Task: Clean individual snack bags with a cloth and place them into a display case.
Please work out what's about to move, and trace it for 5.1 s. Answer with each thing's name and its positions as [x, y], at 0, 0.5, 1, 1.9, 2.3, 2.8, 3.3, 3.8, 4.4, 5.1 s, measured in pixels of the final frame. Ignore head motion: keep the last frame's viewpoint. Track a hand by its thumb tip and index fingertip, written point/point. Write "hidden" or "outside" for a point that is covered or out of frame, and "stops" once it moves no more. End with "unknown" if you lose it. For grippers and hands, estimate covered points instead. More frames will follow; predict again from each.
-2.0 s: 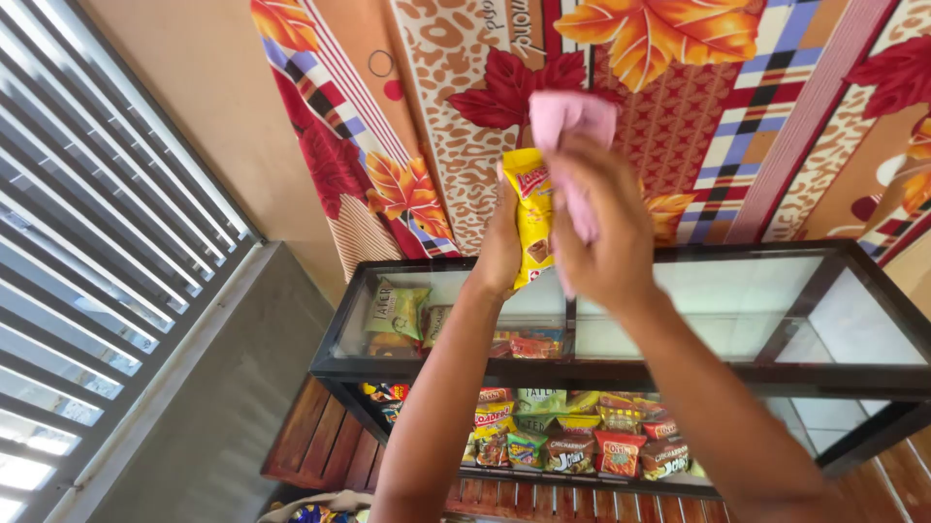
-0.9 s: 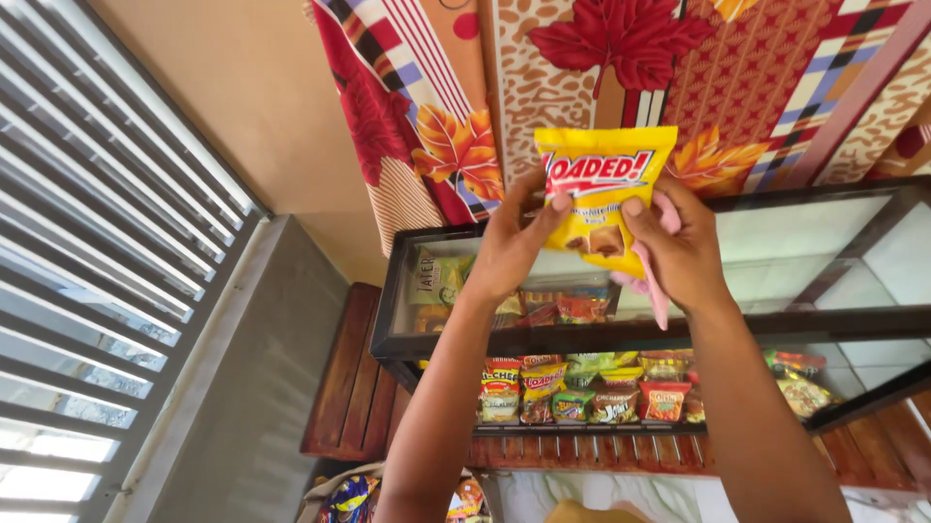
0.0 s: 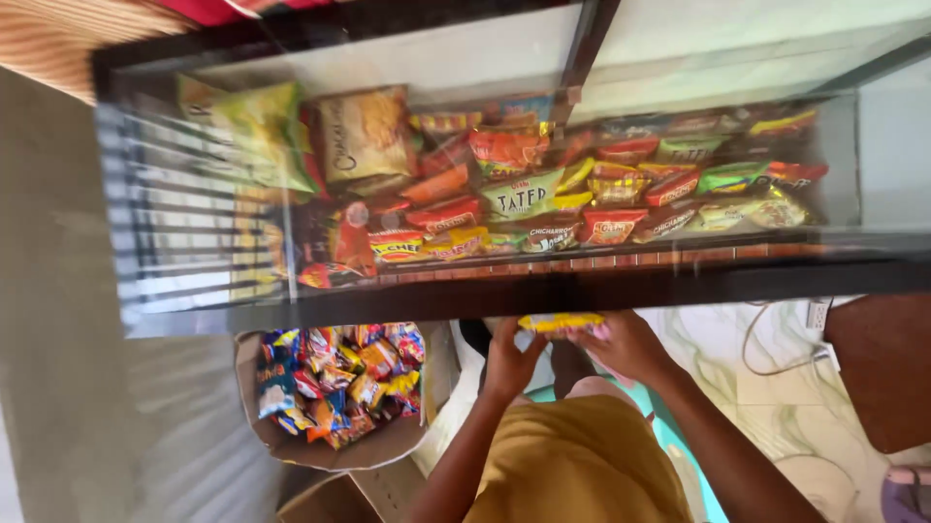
pink cloth: [594, 333] [562, 271] [546, 241] [543, 242] [582, 270] [521, 349] [422, 400] [433, 399] [436, 403] [347, 411]
yellow Loaded snack bag: [560, 323] [527, 260] [513, 233] [511, 230] [548, 254] stops
yellow Loaded snack bag: [403, 384] [403, 384] [403, 384] [403, 384] [403, 384] [403, 384] [403, 384] [403, 384] [410, 406] [321, 437]
left hand: [547, 340]/[535, 312] [523, 275]/[506, 257] [510, 253]/[490, 245] [509, 248]/[490, 246] [504, 262]/[490, 257] [492, 327]/[498, 326] [418, 406]/[417, 398] [429, 418]/[429, 417] [402, 425]/[421, 414] [311, 446]/[318, 420]
right hand: [574, 341]/[579, 307] [537, 274]/[544, 255] [523, 238]/[529, 219] [529, 239]/[537, 223] [579, 259]/[585, 250] [503, 337]/[503, 323] [417, 417]/[414, 381] [428, 403]/[424, 385] [424, 398]/[422, 389] [322, 405]/[327, 398]

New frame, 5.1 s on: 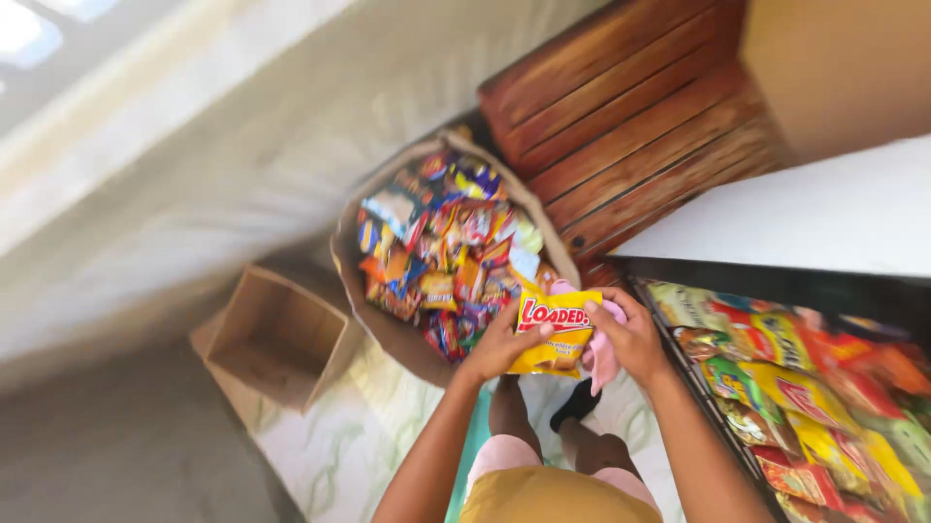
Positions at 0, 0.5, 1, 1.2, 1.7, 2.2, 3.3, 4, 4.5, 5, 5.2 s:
pink cloth: [602, 341] outside hidden hidden hidden hidden hidden hidden hidden hidden hidden
yellow Loaded snack bag: [554, 328] outside hidden hidden hidden hidden hidden hidden hidden hidden hidden
left hand: [549, 329]/[546, 301] outside unknown
right hand: [588, 309]/[584, 303] outside unknown

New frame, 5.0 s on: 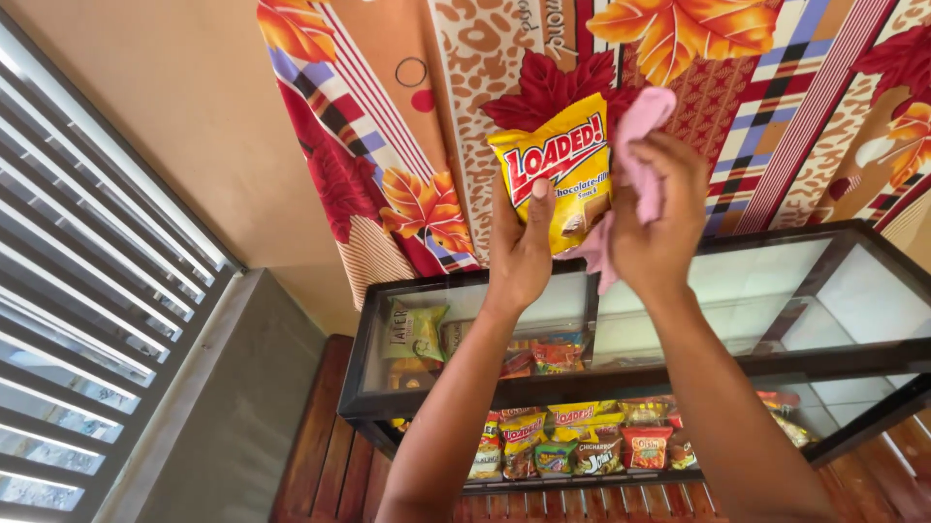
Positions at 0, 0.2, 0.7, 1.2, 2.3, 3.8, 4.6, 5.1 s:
pink cloth: [631, 174] [617, 321] [676, 498] hidden [587, 477] outside outside outside
yellow Loaded snack bag: [559, 174] [567, 249] [635, 422] [614, 489] [560, 429] [549, 483] stops
left hand: [541, 187]/[538, 157] [541, 257]/[541, 231] [621, 522]/[612, 439] outside [551, 482]/[529, 467] outside outside outside
right hand: [631, 183]/[638, 149] [603, 290]/[623, 234] [639, 500]/[634, 452] [630, 522]/outside [571, 478]/[577, 452] outside outside outside

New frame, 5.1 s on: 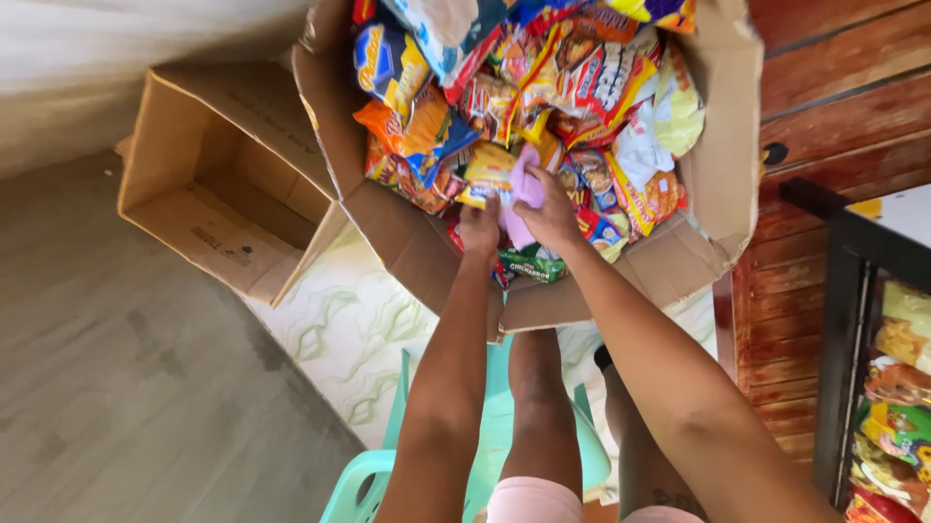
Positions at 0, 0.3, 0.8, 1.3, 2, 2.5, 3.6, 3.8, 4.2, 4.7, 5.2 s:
pink cloth: [524, 196] [569, 241] hidden hidden hidden hidden hidden hidden hidden hidden hidden
yellow Magic Chips bag: [489, 177] [526, 245] hidden hidden hidden hidden hidden hidden hidden hidden hidden
left hand: [491, 191]/[486, 185] [525, 248]/[509, 232] unknown
right hand: [512, 203]/[527, 163] [560, 253]/[589, 201] unknown

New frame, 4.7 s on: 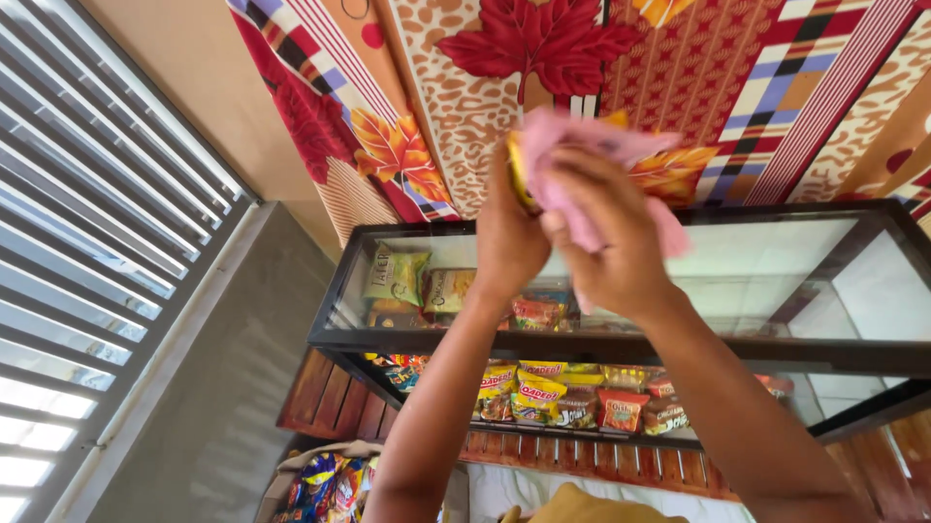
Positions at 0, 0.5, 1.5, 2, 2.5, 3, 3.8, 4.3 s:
pink cloth: [589, 174] [620, 227] [682, 503] [639, 379] [619, 350] [617, 331] [627, 340] [616, 401]
yellow Magic Chips bag: [535, 163] [546, 212] [638, 494] [606, 383] [592, 326] [589, 316] [589, 318] [592, 337]
left hand: [555, 190]/[503, 145] [536, 220]/[513, 180] [625, 494]/[616, 478] [605, 394]/[583, 376] [602, 352]/[584, 333] [607, 339]/[586, 325] [603, 339]/[584, 325] [611, 398]/[601, 388]
right hand: [559, 197]/[573, 160] [632, 188]/[639, 171] [667, 509]/[676, 506] [625, 385]/[630, 367] [603, 333]/[608, 326] [606, 325]/[614, 321] [618, 340]/[628, 332] [622, 414]/[624, 407]

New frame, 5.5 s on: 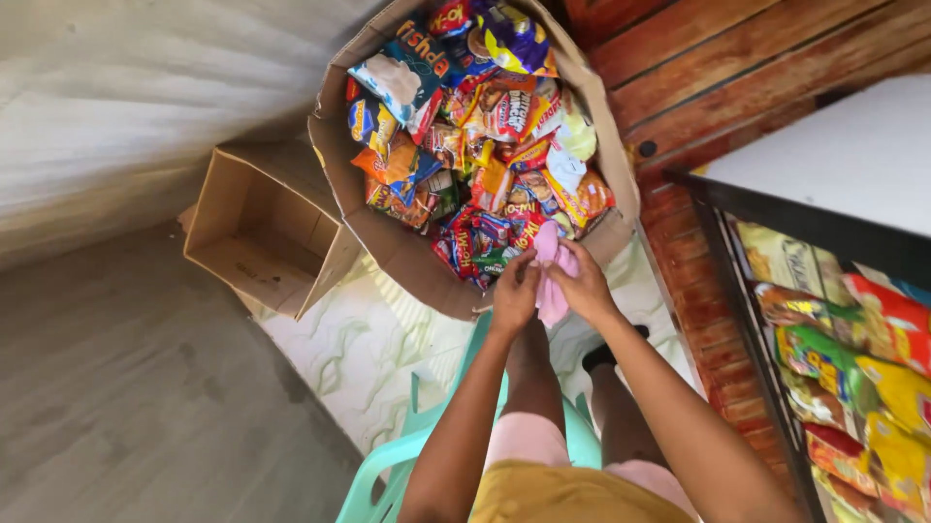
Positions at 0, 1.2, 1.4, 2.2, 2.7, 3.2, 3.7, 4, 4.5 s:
pink cloth: [553, 272] [559, 166] [594, 179] hidden hidden hidden hidden hidden hidden
Pritong Bangus cracker bag: [505, 113] [508, 151] [531, 177] hidden hidden hidden hidden hidden hidden
left hand: [535, 266]/[534, 252] [522, 190]/[525, 187] [509, 226]/[491, 188] unknown
right hand: [547, 264]/[558, 241] [547, 164]/[575, 142] [581, 192]/[601, 155] unknown

